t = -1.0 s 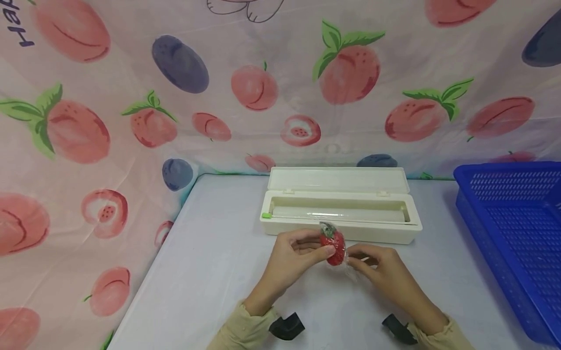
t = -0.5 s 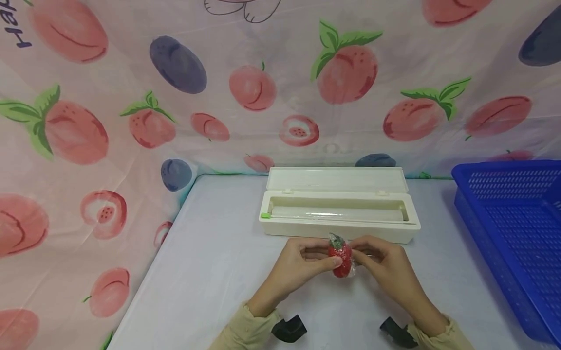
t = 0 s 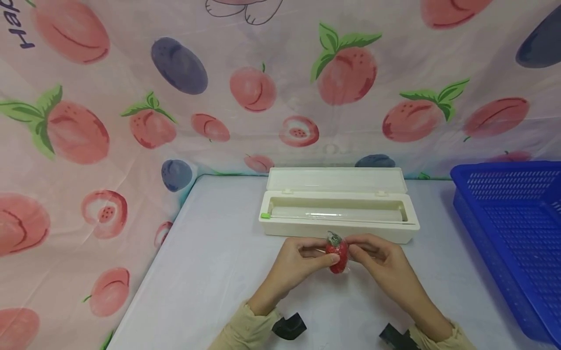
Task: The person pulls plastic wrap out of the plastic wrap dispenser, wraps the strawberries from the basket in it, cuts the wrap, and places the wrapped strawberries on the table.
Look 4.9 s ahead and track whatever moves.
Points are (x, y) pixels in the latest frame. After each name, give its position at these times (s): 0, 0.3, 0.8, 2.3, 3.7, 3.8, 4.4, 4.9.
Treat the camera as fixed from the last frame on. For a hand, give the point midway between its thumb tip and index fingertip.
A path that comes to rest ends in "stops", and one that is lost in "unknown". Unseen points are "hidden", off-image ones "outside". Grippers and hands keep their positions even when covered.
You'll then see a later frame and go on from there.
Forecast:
plastic-wrapped red strawberry: (337, 256) (337, 255) (338, 253) (335, 247) (261, 246) (255, 247) (238, 249) (237, 249)
left hand: (339, 252) (338, 253) (340, 252) (337, 245) (261, 242) (255, 241) (238, 244) (237, 246)
right hand: (347, 244) (344, 247) (345, 247) (343, 248) (376, 251) (378, 252) (385, 251) (387, 253)

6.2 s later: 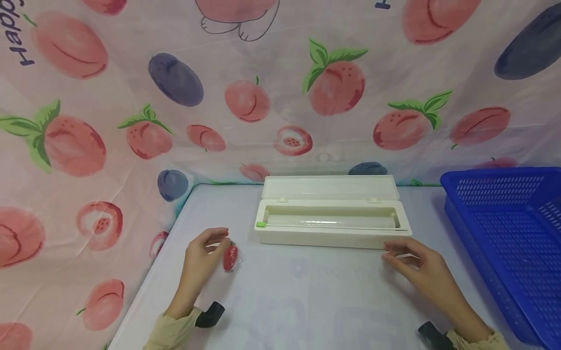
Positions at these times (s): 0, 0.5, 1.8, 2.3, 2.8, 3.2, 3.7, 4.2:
left hand: (231, 235) (253, 228) (303, 221) (308, 223) (310, 224) (309, 221) (309, 215) (308, 212)
right hand: (385, 250) (381, 244) (363, 224) (362, 222) (366, 220) (367, 219) stops

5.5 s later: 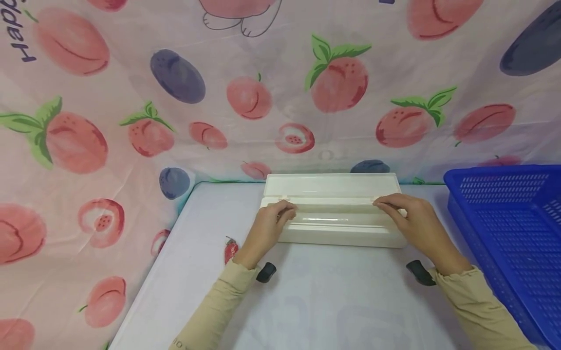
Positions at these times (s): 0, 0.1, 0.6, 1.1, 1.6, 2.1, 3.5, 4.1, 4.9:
sheet of clear plastic wrap: (335, 212) (335, 212) (329, 210) (331, 206) (332, 204) (333, 203) (332, 205) (332, 216) (332, 246)
left hand: (297, 212) (295, 215) (280, 208) (280, 193) (277, 188) (273, 186) (261, 192) (256, 207) (256, 241)
right hand: (378, 204) (378, 204) (379, 203) (386, 200) (392, 195) (393, 196) (405, 192) (405, 213) (407, 253)

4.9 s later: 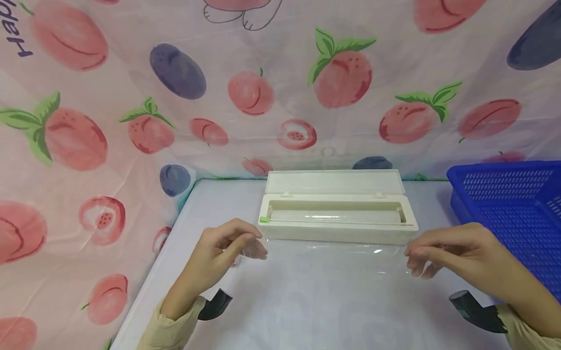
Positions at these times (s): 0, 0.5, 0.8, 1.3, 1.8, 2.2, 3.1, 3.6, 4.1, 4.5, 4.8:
sheet of clear plastic wrap: (337, 244) (334, 269) (334, 268) (333, 271) (333, 273) (334, 278) (333, 282) (334, 285) stops
left hand: (259, 239) (271, 276) (277, 282) (277, 285) (278, 297) (276, 304) (273, 321) (280, 312) stops
right hand: (412, 251) (397, 286) (392, 291) (386, 291) (386, 306) (390, 318) (382, 311) (384, 323) (389, 332) (394, 329) (404, 320)

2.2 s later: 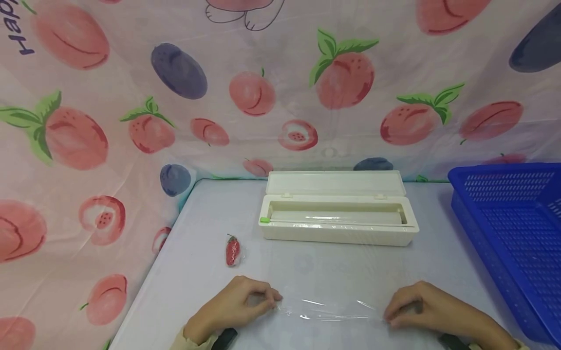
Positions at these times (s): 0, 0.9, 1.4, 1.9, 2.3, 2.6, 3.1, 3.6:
left hand: (276, 305) (273, 322) (280, 313) stops
right hand: (390, 320) (382, 312) (385, 325) (390, 333) (394, 331) (405, 322) (431, 294) (459, 274)

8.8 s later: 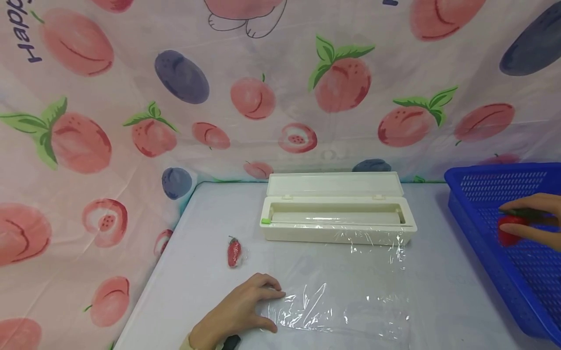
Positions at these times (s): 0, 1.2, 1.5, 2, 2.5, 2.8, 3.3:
red strawberry with green top: (510, 229) (416, 244) (396, 254) (366, 275) (347, 290) (344, 296) (338, 301)
right hand: (499, 218) (409, 245) (387, 255) (358, 277) (340, 292) (336, 298) (330, 299)

